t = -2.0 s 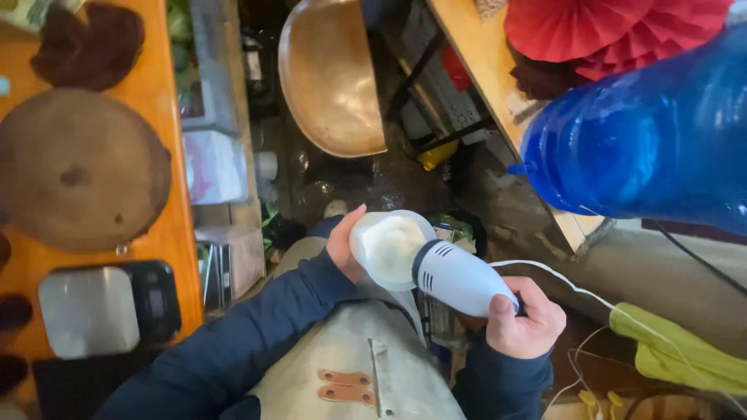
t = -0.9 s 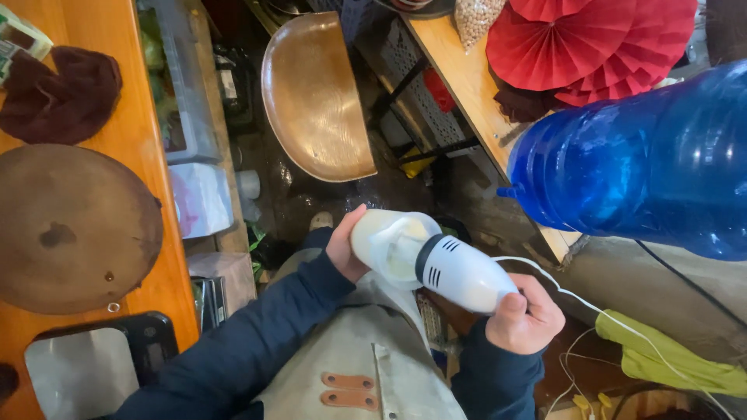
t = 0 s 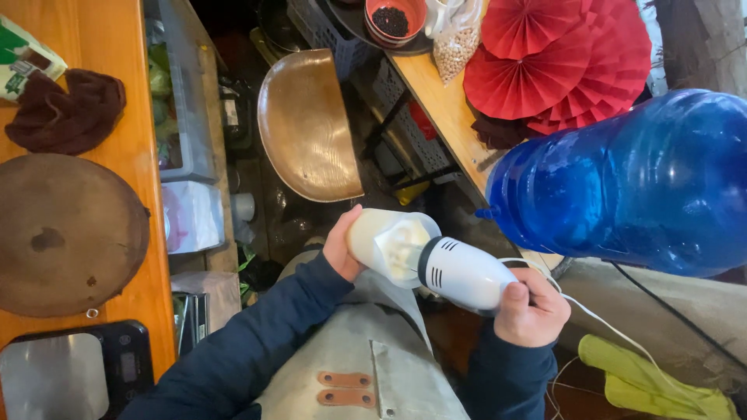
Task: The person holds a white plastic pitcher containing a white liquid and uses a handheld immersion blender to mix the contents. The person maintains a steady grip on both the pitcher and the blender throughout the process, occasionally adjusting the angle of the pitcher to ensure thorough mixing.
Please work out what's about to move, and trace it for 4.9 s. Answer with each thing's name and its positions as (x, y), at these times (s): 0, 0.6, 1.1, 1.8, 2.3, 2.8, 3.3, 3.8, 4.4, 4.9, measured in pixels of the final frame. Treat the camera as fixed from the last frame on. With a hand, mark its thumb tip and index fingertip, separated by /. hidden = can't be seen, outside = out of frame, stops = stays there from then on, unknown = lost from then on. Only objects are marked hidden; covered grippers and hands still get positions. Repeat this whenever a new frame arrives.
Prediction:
white plastic pitcher: (391, 245) (388, 243) (380, 247) (383, 256) (381, 256) (384, 259) (380, 256) (386, 257) (386, 282) (390, 270)
white corded hand mixer: (472, 276) (473, 263) (462, 269) (457, 267) (464, 272) (466, 274) (467, 278) (465, 283) (462, 299) (471, 280)
left hand: (360, 205)/(382, 216) (352, 209)/(382, 218) (343, 212)/(368, 219) (353, 221)/(380, 227) (348, 221)/(382, 225) (351, 223)/(380, 223) (350, 218)/(377, 216) (360, 215)/(381, 224) (382, 239)/(400, 265) (384, 224)/(388, 242)
right hand: (513, 281)/(500, 278) (513, 270)/(507, 267) (491, 266)/(488, 267) (494, 269)/(488, 270) (498, 275)/(492, 275) (511, 279)/(495, 280) (512, 276)/(492, 288) (493, 285)/(489, 291) (489, 307)/(489, 297) (518, 276)/(498, 290)

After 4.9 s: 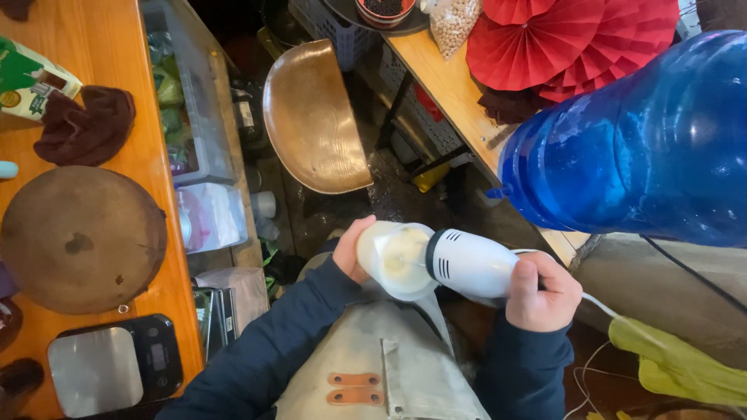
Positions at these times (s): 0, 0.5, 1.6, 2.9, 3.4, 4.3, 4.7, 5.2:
white plastic pitcher: (396, 259) (391, 245) (393, 245) (399, 247) (400, 248) (401, 243) stops
white corded hand mixer: (477, 265) (478, 266) (472, 270) (506, 282) (506, 281) (507, 274) stops
left hand: (386, 213)/(392, 230) (366, 204)/(379, 214) (360, 209)/(387, 203) (349, 209)/(386, 199) (351, 209)/(390, 201) (351, 209)/(387, 201) (350, 211)/(378, 197) (351, 212)/(380, 198)
right hand: (525, 258)/(508, 274) (526, 260)/(507, 278) (513, 276)/(501, 277) (573, 306)/(526, 280) (577, 304)/(524, 280) (577, 292)/(525, 274) (560, 280)/(520, 279) (546, 275)/(518, 287)

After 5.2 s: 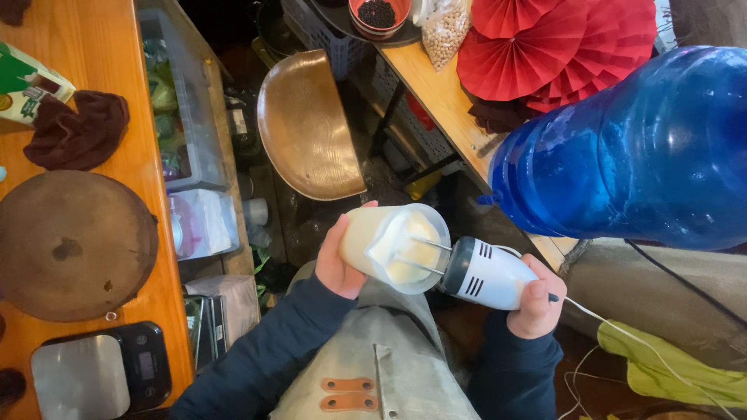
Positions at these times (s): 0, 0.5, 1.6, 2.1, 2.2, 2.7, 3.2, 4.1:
white corded hand mixer: (493, 275) (499, 272) (484, 257) (479, 264) (471, 266) (468, 262) (470, 257) (470, 254)
left hand: (345, 217)/(373, 203) (344, 215)/(368, 201) (347, 212)/(376, 202) (351, 208)/(382, 201) (354, 207)/(384, 201) (356, 208)/(388, 205) (357, 209)/(382, 209) (367, 211)/(389, 207)
right hand: (536, 276)/(509, 290) (527, 274)/(530, 284) (511, 255)/(518, 268) (499, 260)/(510, 271) (489, 263)/(503, 274) (488, 264)/(504, 272) (489, 260)/(501, 268) (484, 256)/(505, 267)

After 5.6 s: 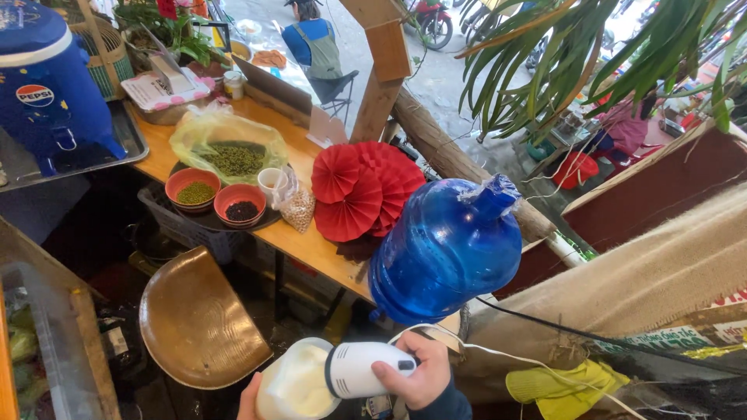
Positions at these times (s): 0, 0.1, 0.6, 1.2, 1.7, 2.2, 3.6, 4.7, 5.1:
white plastic pitcher: (296, 381) (293, 381) (285, 384) (297, 384) (301, 388) (301, 397) (303, 405) (305, 414) outside
white corded hand mixer: (369, 370) (371, 374) (360, 382) (363, 385) (368, 375) (378, 385) (382, 387) (384, 394) (387, 398)
left hand: (258, 372)/(292, 362) (252, 373)/(281, 361) (248, 376)/(268, 368) (263, 373)/(295, 356) (262, 374)/(290, 358) (255, 382)/(285, 363) (254, 387)/(285, 361) (264, 379)/(299, 366) (286, 374)/(309, 387)
right hand: (375, 361)/(404, 367) (376, 363)/(402, 370) (363, 372)/(389, 377) (380, 370)/(395, 378) (391, 363)/(398, 372) (405, 371)/(410, 382) (414, 358)/(409, 389) (420, 367)/(407, 393) (422, 371)/(410, 395)

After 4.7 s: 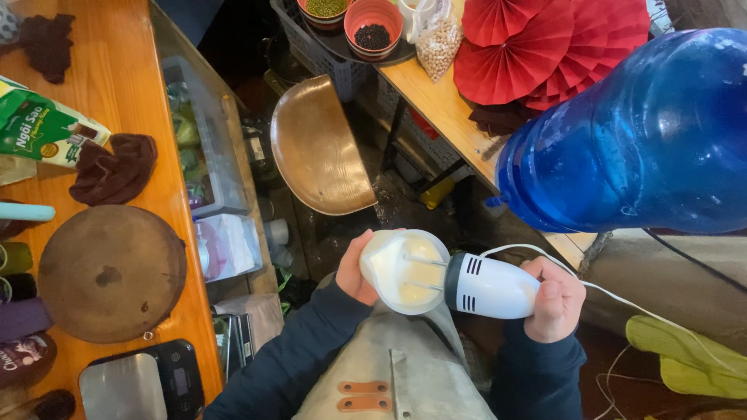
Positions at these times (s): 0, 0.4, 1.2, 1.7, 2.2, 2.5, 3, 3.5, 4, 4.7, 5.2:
white plastic pitcher: (404, 270) (406, 279) (404, 296) (404, 262) (400, 255) (398, 254) (394, 250) (394, 252) (399, 265) (398, 260) (397, 258)
white corded hand mixer: (494, 288) (496, 293) (490, 293) (494, 270) (500, 273) (497, 276) (489, 279) (491, 281) (496, 282) (495, 284) (477, 284)
left hand: (373, 227)/(406, 226) (395, 231)/(414, 250) (394, 245)/(397, 272) (375, 227)/(400, 235) (356, 236)/(378, 210) (353, 241)/(373, 210) (351, 242)/(370, 208) (351, 241)/(374, 211) (358, 236)/(393, 221) (358, 230)/(397, 225) (360, 233)/(388, 219)
right hand: (553, 281)/(519, 296) (554, 287)/(522, 299) (552, 284)/(521, 294) (553, 269)/(527, 281) (561, 277)/(534, 287) (555, 280)/(530, 288) (540, 288)/(521, 292) (548, 294)/(526, 295) (552, 298)/(531, 295) (547, 300)/(532, 296) (522, 301)/(511, 296)

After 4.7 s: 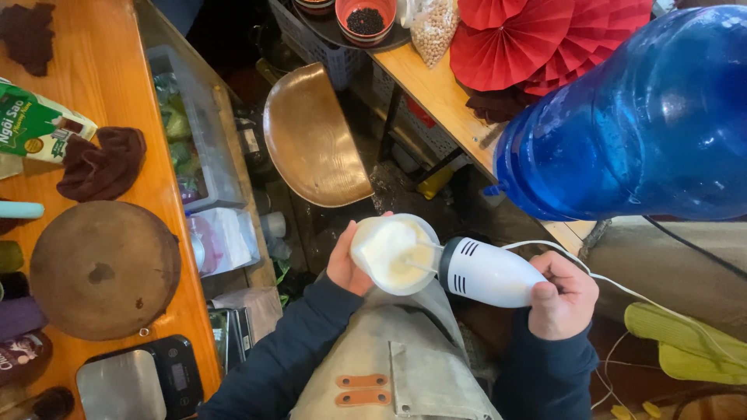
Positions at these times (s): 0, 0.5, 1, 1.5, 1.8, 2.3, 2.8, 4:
white corded hand mixer: (493, 274) (474, 275) (486, 274) (491, 269) (478, 274) (482, 273) (485, 269) (496, 272)
left hand: (353, 222)/(394, 216) (355, 225)/(384, 210) (351, 227)/(373, 206) (356, 229)/(376, 206) (357, 231)/(379, 207) (356, 225)/(379, 204) (356, 225)/(378, 203) (364, 223)/(397, 218)
right hand: (546, 290)/(530, 286) (520, 292)/(509, 286) (521, 286)/(519, 283) (531, 280)/(524, 282) (518, 287)/(506, 281) (520, 285)/(513, 282) (529, 283)/(514, 279) (538, 291)/(531, 285)

